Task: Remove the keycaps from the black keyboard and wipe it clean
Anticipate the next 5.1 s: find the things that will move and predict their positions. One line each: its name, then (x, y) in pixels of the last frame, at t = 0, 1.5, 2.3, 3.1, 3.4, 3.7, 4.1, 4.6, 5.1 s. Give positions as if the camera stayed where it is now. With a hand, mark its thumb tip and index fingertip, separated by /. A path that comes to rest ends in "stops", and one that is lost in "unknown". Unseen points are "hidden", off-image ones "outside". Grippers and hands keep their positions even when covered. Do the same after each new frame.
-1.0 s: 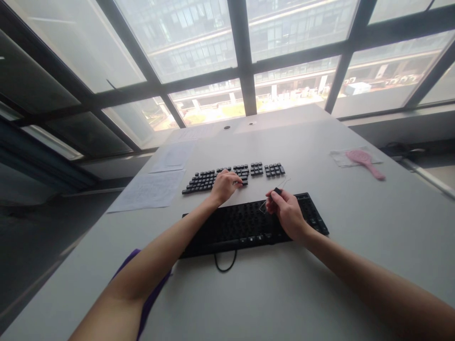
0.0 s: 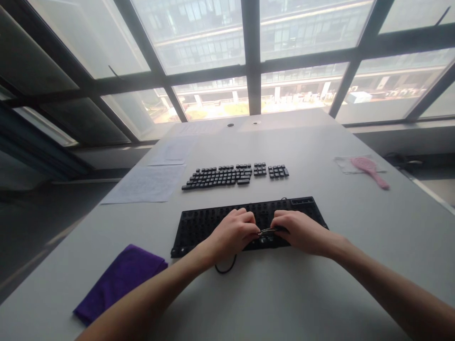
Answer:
wire keycap puller with black handle: (273, 229) (269, 229) (308, 199) (291, 220) (290, 220) (297, 227) (306, 222) (304, 222) (305, 215)
left hand: (260, 234)/(257, 237) (261, 234)/(261, 230) (285, 250)/(281, 244) (278, 248)/(277, 248) (279, 226)/(282, 231) (284, 240)/(288, 235) (291, 239)/(291, 233) (285, 235)/(291, 228) (289, 234)/(292, 232)
right hand: (276, 231)/(277, 236) (274, 232)/(273, 236) (298, 202)/(292, 202) (283, 228)/(285, 232) (283, 229)/(287, 234) (288, 233)/(288, 237) (295, 225)/(293, 231) (294, 224)/(292, 228) (295, 219)/(295, 227)

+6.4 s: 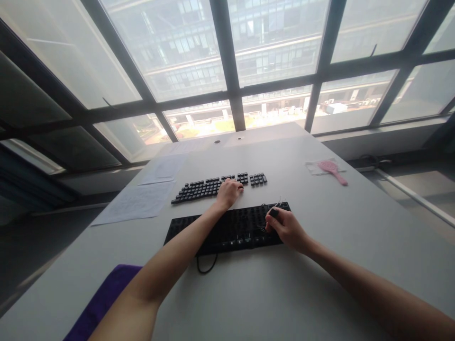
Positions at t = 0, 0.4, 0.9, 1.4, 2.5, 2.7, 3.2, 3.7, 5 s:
wire keycap puller with black handle: (274, 212) (288, 202) (288, 202) (290, 201) (289, 215) (288, 220) (290, 212) (292, 209) (288, 213)
black keycap: hidden hidden hidden hidden hidden hidden (280, 221) (254, 186) (254, 188)
left hand: (242, 189)/(244, 189) (243, 188)/(244, 185) (241, 190)/(242, 184) (254, 202)/(256, 200) (280, 233)/(278, 228) (278, 230)/(278, 226) (277, 229)/(281, 223) (254, 188)/(256, 187) (275, 212)/(280, 213)
right hand: (266, 216)/(269, 226) (280, 202)/(278, 208) (280, 201)/(279, 210) (281, 203)/(280, 205) (280, 219)/(280, 225) (279, 220)/(278, 224) (280, 213)/(282, 219) (284, 210)/(283, 221) (283, 218)/(283, 220)

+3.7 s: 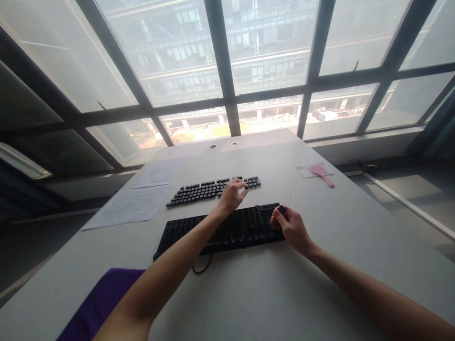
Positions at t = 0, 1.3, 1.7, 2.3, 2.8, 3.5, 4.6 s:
wire keycap puller with black handle: (282, 209) (279, 213) (277, 212) (278, 221) (285, 216) (286, 210) (287, 209)
black keycap: hidden hidden hidden hidden hidden (277, 219) (253, 190)
left hand: (248, 191)/(249, 189) (267, 213)/(272, 213) (266, 213)/(270, 214) (267, 228)/(274, 228) (278, 231)/(278, 228) (276, 225)/(281, 223) (254, 191)/(255, 192)
right hand: (274, 210)/(274, 221) (274, 218)/(274, 220) (272, 216)/(275, 222) (274, 225)/(274, 230) (276, 219)/(277, 225) (279, 212)/(280, 220) (281, 211)/(278, 220)

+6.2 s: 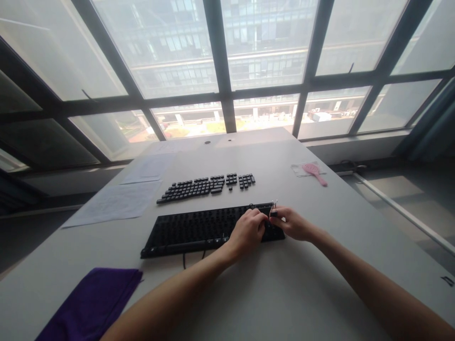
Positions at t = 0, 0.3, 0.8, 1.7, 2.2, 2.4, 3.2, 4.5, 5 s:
wire keycap puller with black handle: (274, 214) (277, 216) (281, 213) (283, 211) (284, 211) (282, 211) (285, 204) (288, 204) (268, 214)
black keycap: hidden hidden hidden hidden (272, 217) (273, 216) (256, 189) (251, 188) (251, 188)
left hand: (263, 223)/(269, 224) (274, 228)/(273, 225) (276, 232)/(273, 227) (277, 230)/(274, 227) (273, 224)/(273, 219) (273, 224)/(273, 217) (257, 190)/(257, 189) (260, 213)/(261, 211) (160, 240)/(164, 236)
right hand: (270, 219)/(274, 227) (273, 220)/(272, 225) (275, 216)/(275, 223) (275, 216)/(275, 222) (276, 214)/(273, 218) (275, 214)/(272, 218) (279, 205)/(276, 216) (280, 205)/(278, 213) (261, 217)/(262, 227)

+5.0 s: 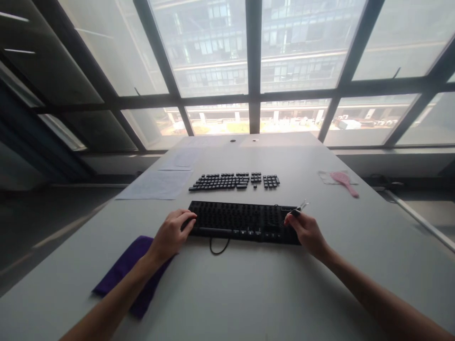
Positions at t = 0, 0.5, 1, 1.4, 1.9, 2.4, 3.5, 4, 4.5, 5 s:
wire keycap puller with black handle: (296, 213) (298, 199) (207, 212) stops
black keycap: hidden hidden (193, 243) (180, 224) (188, 195) stops
left hand: (194, 220)/(197, 218) (196, 252)/(199, 241) (194, 247)/(198, 242) (183, 225)/(186, 219) (190, 199)/(189, 195) (189, 198)/(189, 195) (183, 195)/(184, 194) (169, 206)/(169, 199) (156, 209)/(156, 205) (171, 205)/(171, 199)
right hand: (289, 215)/(288, 225) (290, 202)/(292, 210) (200, 216)/(203, 229) stops

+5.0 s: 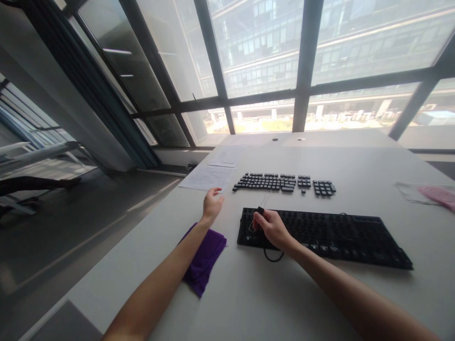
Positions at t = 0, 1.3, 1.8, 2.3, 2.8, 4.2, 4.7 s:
wire keycap puller with black handle: (260, 210) (268, 205) (267, 204) (267, 205) (267, 204) (274, 202) (274, 202)
black keycap: hidden (242, 218) (239, 190) stops
left hand: (221, 196)/(222, 191) (242, 218)/(242, 214) (240, 193)/(241, 191) (238, 189)/(236, 183) (234, 190)/(234, 188) (239, 192)/(241, 191) (258, 247)/(260, 238)
right hand: (254, 212)/(255, 226) (261, 206)/(260, 219) (261, 206)/(259, 219) (261, 205)/(259, 219) (261, 205)/(259, 219) (268, 202)/(263, 212) (268, 202)/(265, 212)

